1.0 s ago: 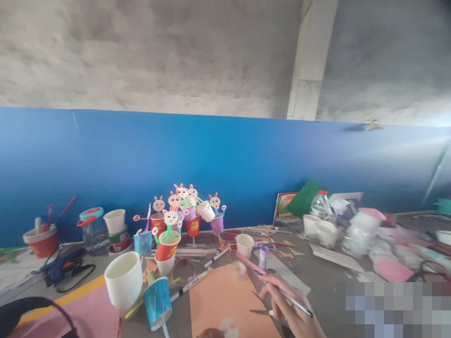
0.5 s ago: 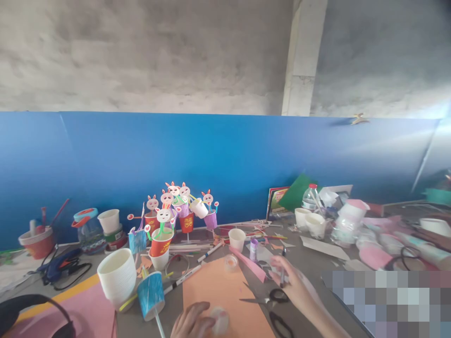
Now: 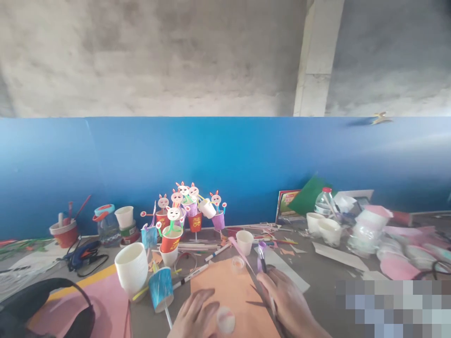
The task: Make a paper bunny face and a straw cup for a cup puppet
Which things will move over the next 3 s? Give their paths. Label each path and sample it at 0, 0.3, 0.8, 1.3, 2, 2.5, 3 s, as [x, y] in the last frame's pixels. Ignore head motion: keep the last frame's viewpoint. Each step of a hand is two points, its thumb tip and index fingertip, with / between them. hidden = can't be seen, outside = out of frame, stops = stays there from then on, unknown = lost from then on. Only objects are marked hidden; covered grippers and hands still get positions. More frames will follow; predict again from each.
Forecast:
black pen with a clear barrel: [263, 263] [244, 299] [242, 300] [260, 296] [244, 291] [242, 291] [239, 296]
pink paper strip: [245, 260] [244, 284] [227, 303] [228, 291] [221, 255] [218, 241] [219, 247]
right hand: [267, 286]/[261, 292] [245, 313]/[241, 329] [243, 321]/[234, 334] [248, 297]/[243, 298] [239, 294]/[228, 285] [233, 297]/[228, 292] [231, 305]/[225, 301]

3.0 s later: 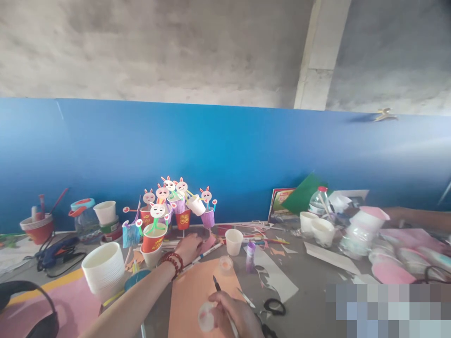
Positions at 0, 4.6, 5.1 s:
pink paper strip: [206, 246] [146, 253] [146, 253]
left hand: [205, 247]/[204, 241] [196, 248]/[197, 241] [202, 259]/[204, 258]

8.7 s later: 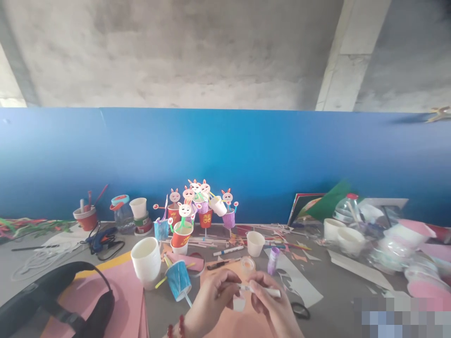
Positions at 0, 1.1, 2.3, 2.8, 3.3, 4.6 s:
white marker: [262, 291] [251, 321] [315, 290] [252, 288] [246, 283] [242, 278]
left hand: [240, 287]/[240, 291] [232, 304]/[243, 289] unknown
right hand: [251, 280]/[248, 286] [240, 300]/[253, 327] [306, 273]/[298, 278] [240, 290]/[243, 295] [240, 292]/[245, 304] [239, 292]/[244, 304]

